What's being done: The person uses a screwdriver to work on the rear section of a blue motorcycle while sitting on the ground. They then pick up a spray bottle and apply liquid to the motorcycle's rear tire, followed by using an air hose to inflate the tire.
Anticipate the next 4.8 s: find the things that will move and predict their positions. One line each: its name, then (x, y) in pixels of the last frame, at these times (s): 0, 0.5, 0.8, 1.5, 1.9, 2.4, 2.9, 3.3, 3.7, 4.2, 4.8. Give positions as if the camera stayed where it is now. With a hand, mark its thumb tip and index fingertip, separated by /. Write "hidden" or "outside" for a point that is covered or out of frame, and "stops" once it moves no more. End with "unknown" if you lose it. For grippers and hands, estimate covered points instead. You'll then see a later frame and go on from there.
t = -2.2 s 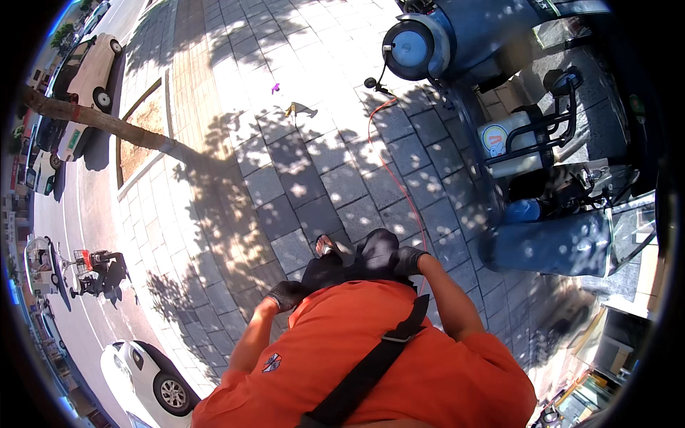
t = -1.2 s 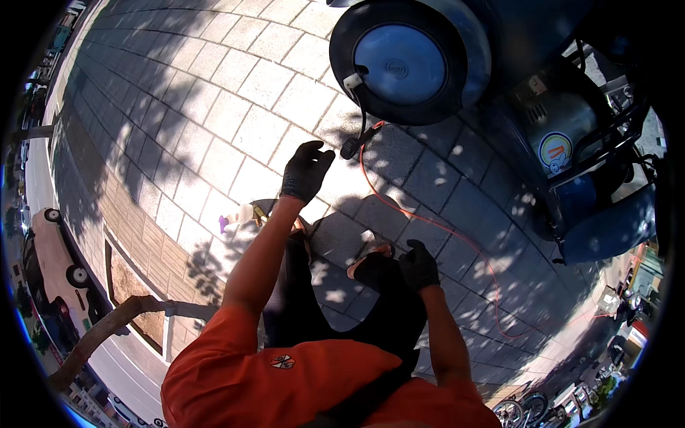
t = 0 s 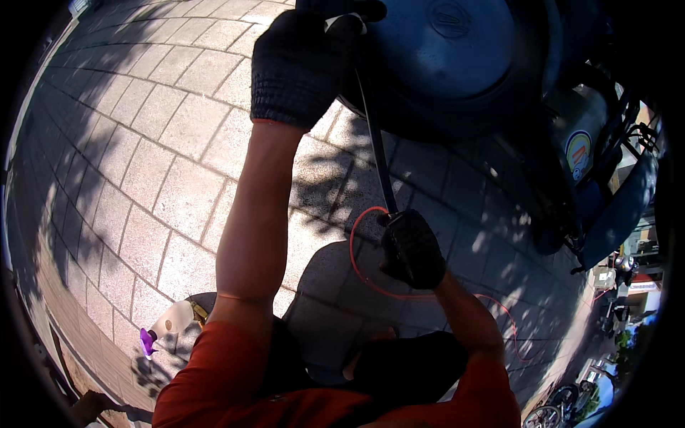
black tire inflator with gauge and air hose: (396, 223) (446, 214) (444, 215) (442, 216) (443, 216) (442, 214) (440, 212) (434, 215) stops
left hand: (363, 29)/(342, 26) (333, 21)/(316, 23) (332, 18)/(315, 20) (331, 17)/(318, 20) (345, 20)/(325, 20) (345, 19)/(328, 16) (347, 20)/(328, 20) (344, 24)/(333, 19) (340, 20)/(331, 16) (333, 14)/(316, 14) (328, 11)/(315, 11)
right hand: (379, 251)/(376, 222) (433, 229)/(402, 228) (430, 231)/(402, 236) (427, 225)/(418, 251) (422, 226)/(418, 253) (420, 228)/(417, 253) (416, 226)/(415, 248) (410, 229)/(407, 245) (405, 228)/(404, 247) (405, 232)/(404, 256) (413, 234)/(394, 223)

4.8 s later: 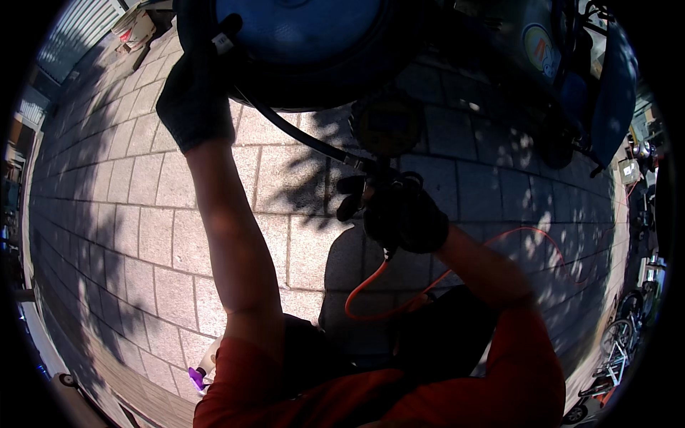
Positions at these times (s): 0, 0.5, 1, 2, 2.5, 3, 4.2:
black tire inflator with gauge and air hose: (382, 171) (384, 169) (385, 170) (392, 181) (349, 200) (387, 207) (449, 246)
left hand: (207, 44)/(205, 47) (204, 46)/(207, 47) (206, 45)/(209, 48) (230, 72)/(216, 53) (227, 74)/(221, 53) (213, 108)/(219, 90) (190, 338)/(189, 336)
right hand: (368, 196)/(351, 192) (366, 193)/(364, 216) (365, 190)/(371, 217) (378, 187)/(354, 189) (377, 190)/(362, 198) (418, 204)/(408, 178) (457, 246)/(458, 248)

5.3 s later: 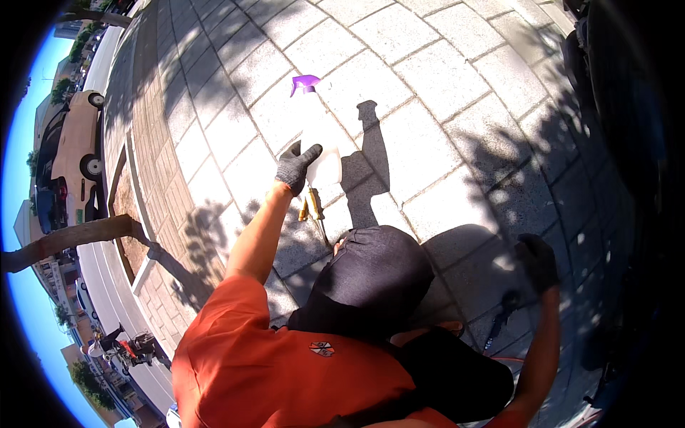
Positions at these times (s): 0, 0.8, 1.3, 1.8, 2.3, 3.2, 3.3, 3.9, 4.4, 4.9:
white spray bottle with purple nozzle: (319, 139) (600, 177) (614, 174) (609, 176) (602, 212) (599, 212) (598, 214) (600, 253) (590, 236) (608, 172)
left hand: (319, 147)/(316, 142) (505, 22)/(508, 22) outside outside outside outside outside outside (549, 9)/(550, 10) (545, 7)/(547, 10)
right hand: (520, 246)/(521, 240) (581, 103)/(606, 82) (598, 94)/(616, 80) (598, 95)/(618, 79) (602, 97)/(610, 85) (601, 95)/(612, 84) (602, 97)/(613, 87) (578, 222)/(608, 197) (574, 216)/(599, 195) (594, 131)/(617, 113)

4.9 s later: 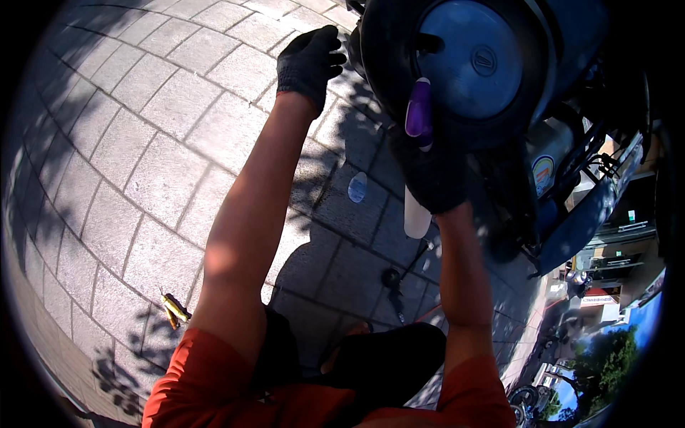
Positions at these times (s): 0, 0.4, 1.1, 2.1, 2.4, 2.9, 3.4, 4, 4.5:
white spray bottle with purple nozzle: (418, 160) (422, 148) (395, 251) (387, 279) (459, 333) hidden hidden hidden (246, 28)
left hand: (330, 31)/(333, 31) (311, 28)/(318, 27) (365, 38)/(373, 42) (352, 65)/(343, 62) (254, 206)/(253, 198) (247, 163)/(241, 170) (347, 23)/(330, 34) (363, 36)/(387, 44) (370, 52)/(402, 49)
right hand: (393, 134)/(416, 103) (394, 119)/(418, 89) (370, 254)/(390, 210) (362, 280)/(370, 239) (432, 338)/(430, 286) unknown

